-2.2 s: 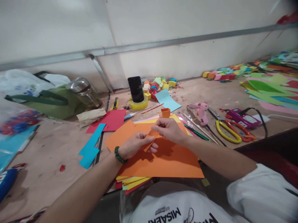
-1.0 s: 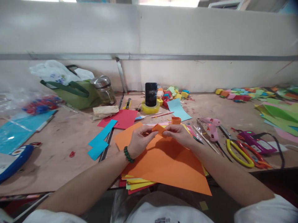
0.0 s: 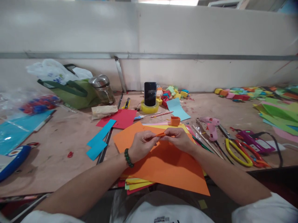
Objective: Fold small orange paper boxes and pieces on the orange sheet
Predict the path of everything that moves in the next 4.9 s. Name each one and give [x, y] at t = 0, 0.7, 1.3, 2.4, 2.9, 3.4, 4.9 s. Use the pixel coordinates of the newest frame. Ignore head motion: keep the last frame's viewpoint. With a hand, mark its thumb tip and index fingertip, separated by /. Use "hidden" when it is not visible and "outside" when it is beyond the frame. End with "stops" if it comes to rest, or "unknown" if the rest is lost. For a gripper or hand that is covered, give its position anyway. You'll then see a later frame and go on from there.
small folded orange paper: [160, 134] [160, 138] [162, 137] [160, 141] [161, 144] [161, 143] [163, 139]
left hand: [162, 137]/[159, 143] [162, 139]/[159, 148] [161, 138]/[162, 145] [160, 142]/[156, 151] [165, 146]/[159, 152] [163, 146]/[160, 151] [160, 139]/[160, 135]
right hand: [159, 137]/[162, 140] [163, 137]/[164, 139] [165, 133]/[162, 134] [159, 143]/[158, 141] [159, 144]/[162, 143] [159, 139]/[163, 142] [162, 137]/[162, 132]

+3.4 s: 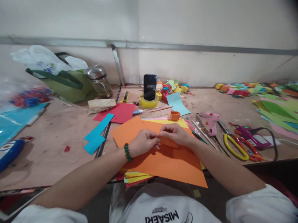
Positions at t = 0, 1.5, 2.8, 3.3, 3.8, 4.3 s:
small folded orange paper: [160, 138] [162, 134] [162, 130] [161, 142] [159, 134] [158, 135]
left hand: [163, 140]/[159, 145] [160, 134]/[160, 130] [164, 135]/[163, 137] [163, 130]/[157, 140] [163, 129]/[153, 138] [156, 133]/[158, 131]
right hand: [159, 134]/[162, 137] [162, 132]/[161, 127] [164, 130]/[165, 129] [163, 129]/[165, 131] [162, 123]/[164, 125] [162, 128]/[162, 126]

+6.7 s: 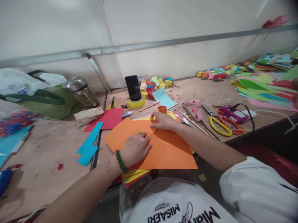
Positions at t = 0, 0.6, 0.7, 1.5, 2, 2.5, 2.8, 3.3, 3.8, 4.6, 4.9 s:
left hand: [151, 144]/[147, 146] [146, 144]/[143, 147] [148, 143]/[143, 146] [148, 138]/[146, 139] [144, 133]/[149, 129] [148, 140]/[152, 137] [144, 138]/[150, 132] [144, 139]/[149, 135] [142, 141]/[145, 143] [148, 134]/[150, 129] [148, 128]/[147, 129]
right hand: [151, 125]/[152, 118] [152, 124]/[151, 114] [150, 125]/[150, 114] [155, 127]/[150, 116] [153, 128]/[150, 119] [155, 127]/[151, 120] [154, 126]/[151, 121] [154, 126]/[152, 121] [156, 124]/[153, 120] [148, 123]/[146, 116] [147, 125]/[144, 116]

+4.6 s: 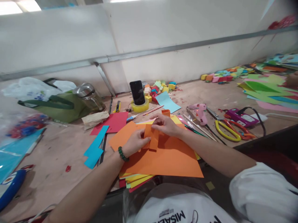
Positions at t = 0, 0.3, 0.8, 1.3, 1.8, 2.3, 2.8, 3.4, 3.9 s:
small folded orange paper: [151, 136] [149, 133] [155, 133] [158, 132] [154, 133] [153, 131] [151, 131] [149, 132] [153, 136]
left hand: [152, 138]/[154, 132] [151, 132]/[151, 132] [144, 139]/[153, 136] [150, 135]/[152, 136] [151, 137]/[152, 127] [149, 139]/[151, 127] [148, 135]/[148, 125] [146, 139]/[142, 119] [145, 136]/[148, 138]
right hand: [152, 126]/[150, 120] [151, 129]/[148, 120] [156, 130]/[151, 132] [154, 128]/[153, 129] [155, 138]/[152, 128] [160, 135]/[150, 124] [154, 136]/[152, 128] [161, 138]/[155, 125] [153, 133]/[155, 135]

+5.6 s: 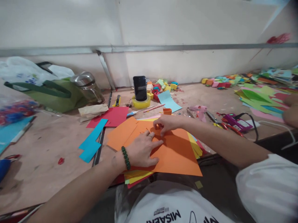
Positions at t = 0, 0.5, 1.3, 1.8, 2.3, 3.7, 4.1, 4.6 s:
small folded orange paper: [155, 134] [153, 131] [153, 132] [146, 124] [147, 120] [150, 120] [147, 117] [147, 116]
left hand: [158, 159]/[163, 143] [158, 160]/[163, 144] [146, 133]/[151, 130] [151, 125]/[148, 132] [143, 122]/[139, 127] [141, 130]/[152, 125] [148, 125]/[149, 123] [147, 121]/[143, 122]
right hand: [160, 136]/[156, 131] [149, 128]/[153, 124] [156, 128]/[149, 120] [149, 124]/[152, 122] [153, 120]/[152, 113] [156, 114]/[154, 101] [156, 125]/[152, 122] [151, 119]/[151, 120]

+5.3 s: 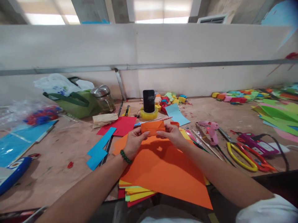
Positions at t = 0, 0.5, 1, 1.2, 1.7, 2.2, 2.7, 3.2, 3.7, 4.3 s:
right hand: [156, 132]/[156, 128] [156, 132]/[155, 128] [156, 133]/[156, 131] [158, 133]/[157, 130] [158, 133]/[156, 131] [159, 133]/[156, 130] [160, 133]/[156, 130] [163, 135]/[157, 134] [157, 134]/[154, 128] [157, 136]/[153, 128]

